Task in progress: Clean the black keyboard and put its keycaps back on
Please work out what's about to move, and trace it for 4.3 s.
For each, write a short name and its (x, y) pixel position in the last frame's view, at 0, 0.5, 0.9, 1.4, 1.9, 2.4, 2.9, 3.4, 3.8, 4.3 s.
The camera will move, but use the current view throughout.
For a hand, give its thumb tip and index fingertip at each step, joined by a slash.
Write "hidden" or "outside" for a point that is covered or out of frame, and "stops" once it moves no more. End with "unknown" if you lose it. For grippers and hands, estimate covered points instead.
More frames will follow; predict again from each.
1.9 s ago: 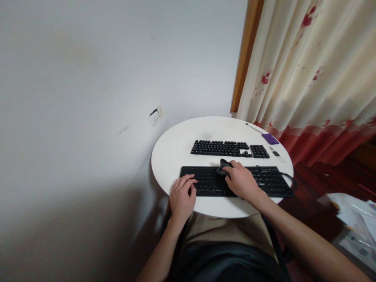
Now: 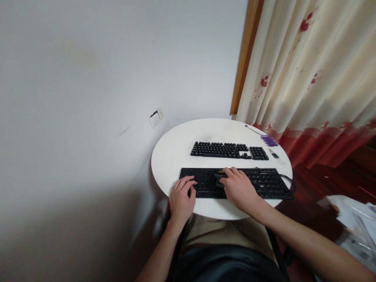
black and yellow cleaning brush: (222, 177) (223, 173) (218, 178) (221, 178) (222, 180) (222, 181) (214, 177) (226, 168) (244, 163) (226, 170)
right hand: (225, 184)/(222, 185) (228, 182)/(223, 181) (225, 187)/(217, 185) (230, 187)/(219, 183) (231, 185)/(221, 182) (231, 189)/(219, 185) (220, 186)/(212, 180) (232, 178)/(224, 172) (247, 171)/(241, 165) (233, 177)/(227, 180)

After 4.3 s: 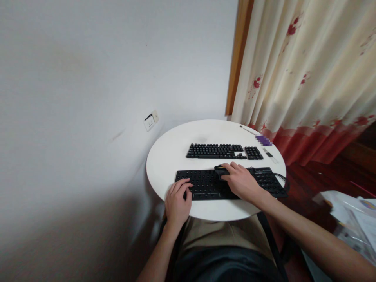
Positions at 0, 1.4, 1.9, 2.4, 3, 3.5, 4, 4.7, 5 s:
black and yellow cleaning brush: (222, 172) (236, 169) (228, 181) (229, 183) (222, 191) (212, 188) (211, 186) (237, 181) (228, 186)
right hand: (228, 178)/(223, 181) (240, 180)/(232, 173) (235, 190)/(225, 183) (238, 194)/(226, 188) (232, 205)/(219, 198) (219, 198)/(209, 193) (219, 196)/(209, 190) (243, 190)/(233, 183) (236, 196)/(225, 190)

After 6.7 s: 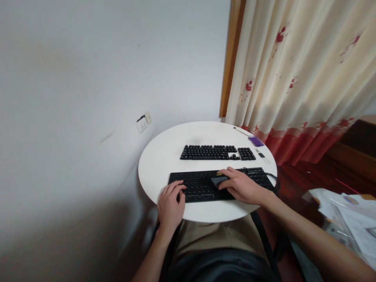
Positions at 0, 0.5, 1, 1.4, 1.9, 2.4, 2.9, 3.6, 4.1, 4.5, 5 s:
black and yellow cleaning brush: (220, 181) (223, 183) (223, 183) (223, 187) (221, 192) (218, 196) (221, 196) (241, 180) (239, 166) (237, 163) (234, 166)
right hand: (230, 186)/(219, 191) (229, 191)/(220, 189) (232, 191)/(225, 192) (230, 195)/(227, 198) (231, 197)/(228, 202) (228, 208)/(216, 206) (231, 208)/(223, 206) (245, 186)/(239, 186) (242, 174)/(236, 174) (240, 171)/(232, 168) (241, 171)/(234, 169)

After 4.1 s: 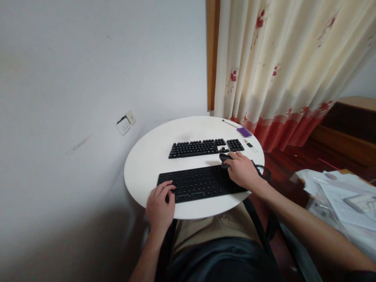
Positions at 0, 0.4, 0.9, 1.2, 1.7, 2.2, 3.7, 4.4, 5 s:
black and yellow cleaning brush: (226, 160) (224, 157) (222, 160) (226, 160) (223, 157) (223, 155) (233, 173) (242, 171) (226, 171)
black wired keyboard: (210, 182) (210, 182) (210, 182) (210, 182) (210, 182) (210, 182) (210, 181) (203, 180) (202, 181)
left hand: (170, 192)/(175, 189) (170, 191)/(175, 189) (170, 191)/(175, 188) (169, 191)/(175, 188) (198, 192)/(203, 184) (211, 194)/(213, 185) (208, 193)/(212, 186) (201, 192)/(206, 187) (203, 196)/(214, 186)
right hand: (230, 168)/(224, 167) (228, 165)/(220, 162) (229, 164)/(223, 163) (232, 166)/(226, 165) (228, 163)/(221, 161) (226, 161)/(222, 161) (240, 181)/(231, 183) (247, 178)/(241, 178) (236, 174)/(228, 174)

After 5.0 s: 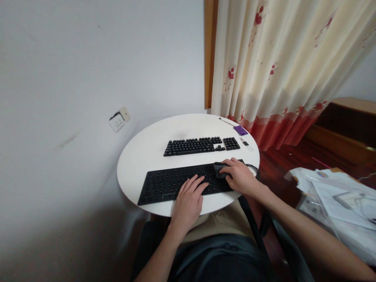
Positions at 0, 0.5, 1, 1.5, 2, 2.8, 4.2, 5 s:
black and yellow cleaning brush: (222, 169) (231, 157) (245, 171) (239, 177) stops
right hand: (231, 173)/(223, 172) (235, 161)/(229, 161) (250, 178)/(243, 179) (248, 184)/(237, 182) (250, 185)/(238, 182) (247, 183)/(238, 182) (249, 183)/(233, 180) (246, 184)/(235, 184)

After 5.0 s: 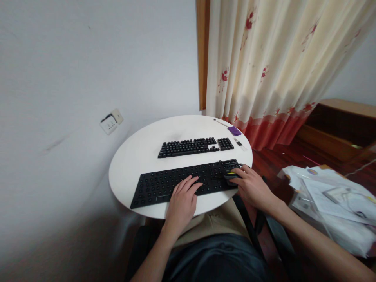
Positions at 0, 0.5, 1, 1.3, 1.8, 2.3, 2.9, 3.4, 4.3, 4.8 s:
black and yellow cleaning brush: (231, 176) (228, 182) (233, 175) (234, 182) (231, 175) (234, 168) (238, 157) (237, 163) (238, 163) (231, 166)
right hand: (239, 183)/(228, 183) (240, 189)/(224, 186) (238, 186)/(227, 180) (240, 189)/(230, 186) (236, 182)/(229, 181) (240, 175)/(232, 172) (241, 165)/(234, 159) (239, 172)/(233, 165) (241, 173)/(234, 165) (236, 174)/(227, 167)

